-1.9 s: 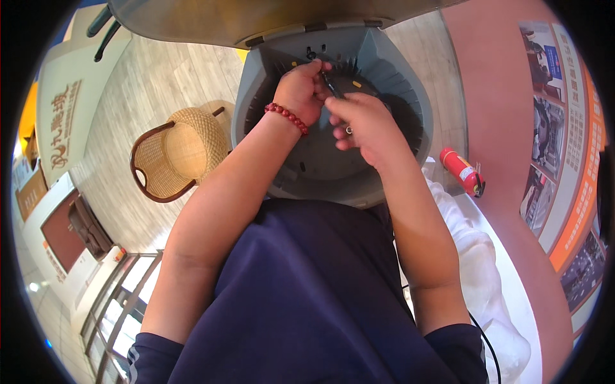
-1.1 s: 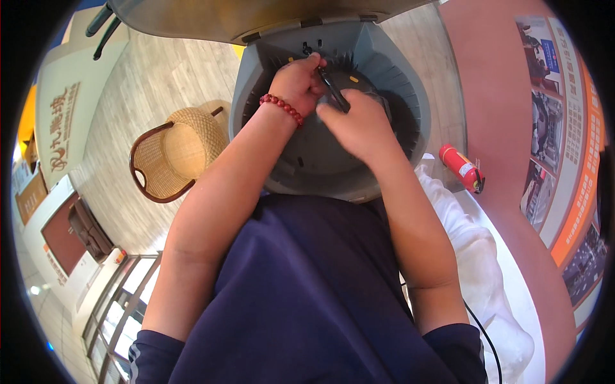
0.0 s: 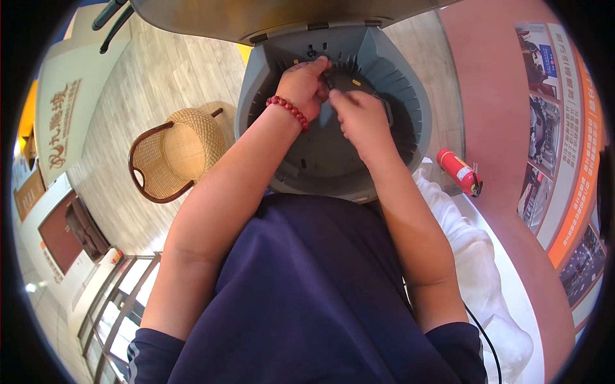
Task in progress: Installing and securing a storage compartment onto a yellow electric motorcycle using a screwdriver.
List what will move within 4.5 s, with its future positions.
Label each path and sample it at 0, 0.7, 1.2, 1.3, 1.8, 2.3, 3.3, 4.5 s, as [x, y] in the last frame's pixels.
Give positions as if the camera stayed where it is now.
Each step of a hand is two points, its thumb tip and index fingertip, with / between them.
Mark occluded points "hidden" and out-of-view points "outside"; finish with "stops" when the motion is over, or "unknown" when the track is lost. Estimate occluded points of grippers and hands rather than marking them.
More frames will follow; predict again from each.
right hand: [339, 90]/[334, 109] [332, 92]/[326, 105] [325, 103]/[321, 113] [326, 102]/[322, 114] [344, 86]/[335, 106] [342, 90]/[333, 101] [342, 91]/[331, 100] [334, 86]/[325, 93]

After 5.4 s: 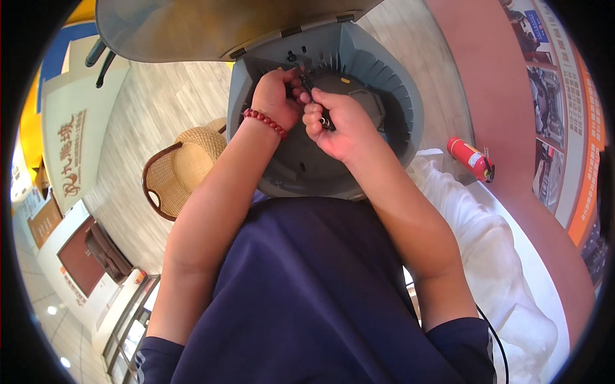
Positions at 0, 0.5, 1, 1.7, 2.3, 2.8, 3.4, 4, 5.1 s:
black-handled screwdriver: [311, 93] [441, 83] [428, 112] [426, 114] [446, 126] [354, 156] [342, 159] [362, 175] [335, 187]
black bolt with washer: hidden hidden hidden hidden hidden [274, 163] [305, 162] hidden [315, 204]
left hand: [293, 73]/[299, 70] [284, 100]/[297, 89] [216, 129]/[224, 121] [236, 119]/[234, 123] [228, 128]/[230, 121] [275, 158]/[286, 144] [310, 163]/[325, 146] [352, 180]/[340, 194] [305, 186]/[306, 199]
right hand: [316, 88]/[309, 96] [427, 98]/[421, 99] [406, 118]/[409, 121] [409, 120]/[411, 128] [431, 132]/[431, 128] [359, 185]/[359, 159] [353, 186]/[352, 167] [345, 200]/[350, 183] [320, 214]/[326, 203]

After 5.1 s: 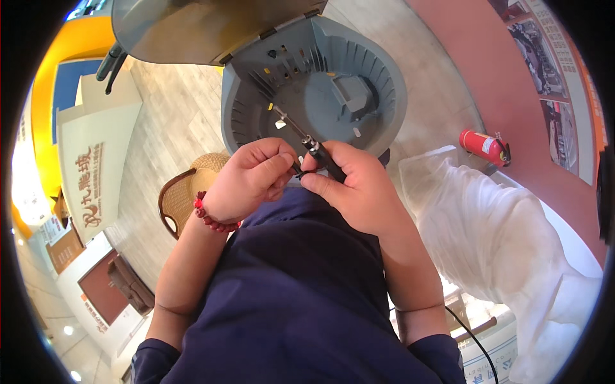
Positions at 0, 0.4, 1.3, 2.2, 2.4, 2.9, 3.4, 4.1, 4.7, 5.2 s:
black-handled screwdriver: [316, 149] [319, 55] [473, 144] [464, 94] [457, 91] [450, 91] [420, 74] [313, 80] [311, 41] [309, 44]
grey storage compartment with tinted lid: [313, 102] [313, 102] [319, 116] [321, 107] [325, 105] [323, 101] [317, 102] [307, 100] [307, 102] [300, 98]
black bolt with washer: [299, 173] [305, 88] [462, 148] [447, 83] [440, 81] [428, 79] [398, 78] [300, 99] [298, 50] [295, 56]
left hand: [288, 156]/[291, 171] [253, 126]/[268, 136] [221, 136]/[220, 122] [231, 140]/[227, 122] [228, 136]/[223, 118] [232, 135]/[230, 120] [229, 131]/[228, 118] [220, 133]/[219, 127] [253, 105]/[253, 109] [250, 106]/[254, 95]
right hand: [304, 180]/[310, 169] [304, 84]/[306, 83] [466, 155]/[467, 150] [445, 94]/[444, 84] [446, 90]/[443, 81] [427, 86]/[431, 81] [401, 86]/[405, 75] [304, 101]/[306, 97] [301, 54]/[304, 50] [297, 57]/[299, 55]

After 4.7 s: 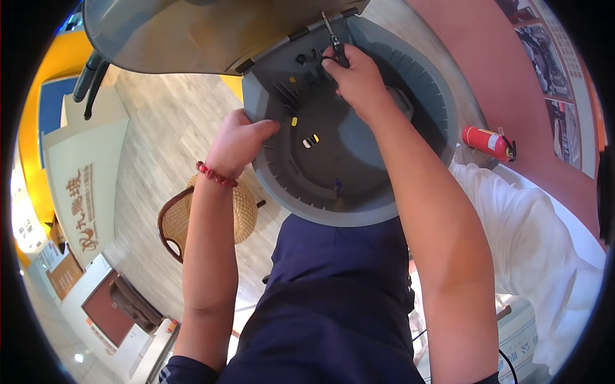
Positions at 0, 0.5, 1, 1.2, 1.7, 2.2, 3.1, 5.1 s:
black-handled screwdriver: [337, 47] [336, 51] [341, 54] [339, 51] [338, 49] [337, 48] [332, 50] [316, 39]
grey storage compartment with tinted lid: [349, 123] [347, 122] [346, 124] [346, 123] [361, 116] [360, 100] [370, 97] [363, 128]
black bolt with washer: [322, 58] [320, 64] [321, 62] [319, 59] [312, 59] [312, 59] [308, 61] [296, 54]
left hand: [276, 125]/[272, 128] [276, 127]/[278, 113] [263, 101]/[257, 102] [230, 54]/[213, 57] [197, 47]/[206, 56] [191, 59]/[197, 63] [190, 65]/[194, 67] [158, 50]/[170, 55]
right hand: [326, 63]/[327, 57] [323, 67]/[324, 63] [323, 68]/[323, 65] [319, 64]/[319, 61] [312, 61]/[315, 59] [317, 61]/[319, 59] [311, 61]/[313, 59] [302, 52]/[301, 56]

